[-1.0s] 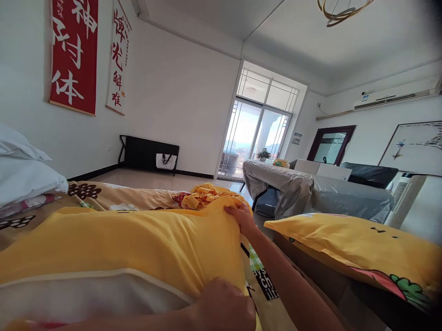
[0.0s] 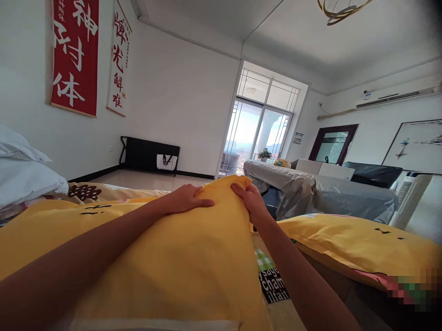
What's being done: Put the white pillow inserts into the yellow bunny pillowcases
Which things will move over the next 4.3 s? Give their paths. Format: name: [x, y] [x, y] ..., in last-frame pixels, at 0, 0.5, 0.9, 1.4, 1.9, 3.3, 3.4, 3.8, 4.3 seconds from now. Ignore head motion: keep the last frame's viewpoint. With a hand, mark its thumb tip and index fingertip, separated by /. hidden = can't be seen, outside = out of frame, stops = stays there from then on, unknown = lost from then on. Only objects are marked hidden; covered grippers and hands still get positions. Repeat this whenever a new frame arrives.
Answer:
yellow bunny pillowcase: [162, 262] [163, 265] [158, 262] [158, 268] [158, 269] [151, 270] [151, 270] [147, 263] [138, 264]
white pillow insert: [152, 326] [150, 327] [149, 328] hidden hidden outside outside [129, 330] outside
left hand: [213, 201]/[207, 201] [205, 205]/[201, 205] [202, 203]/[191, 207] [210, 213]/[204, 211] [210, 198]/[204, 202] [204, 208]/[202, 208] [197, 207]/[196, 207] [170, 216]/[170, 217] [169, 211]/[174, 205]
right hand: [228, 186]/[230, 189] [234, 182]/[237, 191] [230, 187]/[228, 186] [209, 199]/[216, 205] [212, 192]/[222, 200] [210, 204]/[217, 208] [211, 208]/[214, 208] [214, 207]/[218, 210] [211, 209]/[219, 210]

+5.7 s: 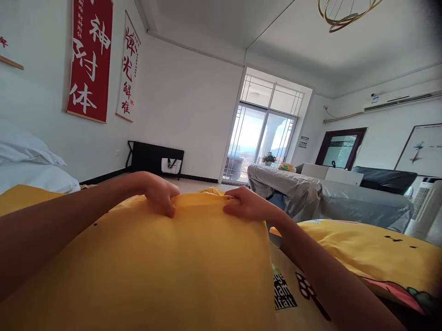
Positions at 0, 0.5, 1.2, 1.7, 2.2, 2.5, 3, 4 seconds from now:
yellow bunny pillowcase: [148, 262] [164, 265] [162, 269] [158, 269] [151, 261] [150, 261] [153, 257] [187, 252]
white pillow insert: hidden hidden hidden hidden [168, 327] [163, 327] [163, 322] [169, 299]
left hand: [173, 218]/[169, 217] [214, 218]/[211, 215] [202, 218]/[207, 220] [201, 216]/[200, 214] [187, 215]/[183, 217] [191, 215]/[180, 219] [189, 213]/[180, 217] [238, 192]/[233, 195]
right hand: [224, 210]/[229, 211] [220, 203]/[225, 208] [223, 208]/[226, 213] [208, 211]/[207, 210] [212, 212]/[207, 213] [209, 208]/[208, 211] [239, 205]/[249, 203] [239, 188]/[241, 187]

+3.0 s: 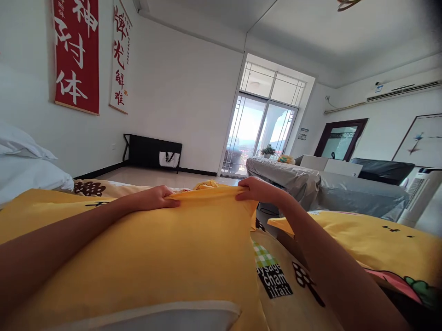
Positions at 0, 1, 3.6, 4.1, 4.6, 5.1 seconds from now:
yellow bunny pillowcase: [145, 253] [181, 246] [128, 255] [129, 252] [137, 250] [149, 257]
white pillow insert: [155, 319] [162, 295] [116, 228] [117, 230] [131, 231] [85, 231]
left hand: [183, 206]/[175, 211] [235, 184]/[230, 187] unknown
right hand: [237, 198]/[246, 196] [236, 180]/[239, 179] [212, 224]/[213, 226] [204, 207]/[203, 212] [199, 201]/[200, 201] [205, 203]/[205, 202]

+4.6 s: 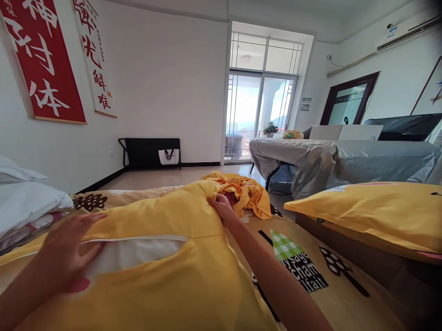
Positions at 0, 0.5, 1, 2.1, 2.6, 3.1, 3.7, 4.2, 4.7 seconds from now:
yellow bunny pillowcase: [138, 276] [153, 284] [153, 229] [144, 237] [148, 231] [159, 299] [153, 297] [151, 284] [132, 290]
white pillow insert: [128, 254] [62, 272] [59, 281] [45, 283] [54, 275] [64, 272] [72, 269] [71, 262] [86, 245]
left hand: [100, 234]/[106, 218] [154, 231]/[165, 229] [157, 256]/[170, 253] [139, 277]/[161, 265] [144, 256]/[169, 243] [148, 256]/[172, 245] [149, 253]/[173, 242] [166, 244]/[177, 230] [147, 235]/[158, 226]
right hand: [204, 201]/[205, 200] [211, 203]/[211, 200] [216, 195]/[216, 194] [217, 185]/[218, 188] [218, 203]/[221, 212] [212, 234]/[212, 228] [225, 224]/[218, 228] [214, 230]/[213, 229] [209, 260]/[207, 260]

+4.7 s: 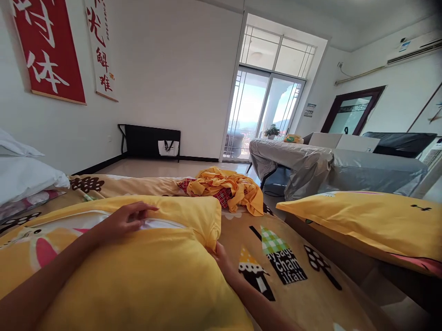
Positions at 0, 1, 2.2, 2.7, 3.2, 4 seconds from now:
yellow bunny pillowcase: [128, 267] [122, 257] [129, 262] [94, 220] [98, 229] [104, 232]
white pillow insert: [86, 222] [121, 217] [105, 229] [92, 295] [106, 297] hidden
left hand: [145, 218]/[155, 211] [87, 236]/[87, 245] [104, 255]/[102, 251] unknown
right hand: [202, 247]/[199, 247] [214, 230]/[217, 238] [231, 238]/[232, 242] [183, 311]/[184, 277] [227, 325]/[234, 319] [231, 309]/[227, 313]

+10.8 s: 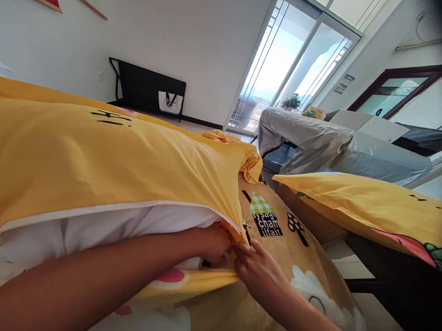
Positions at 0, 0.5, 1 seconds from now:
right hand: [239, 263]/[239, 267] [249, 275]/[246, 284] [246, 275]/[237, 272]

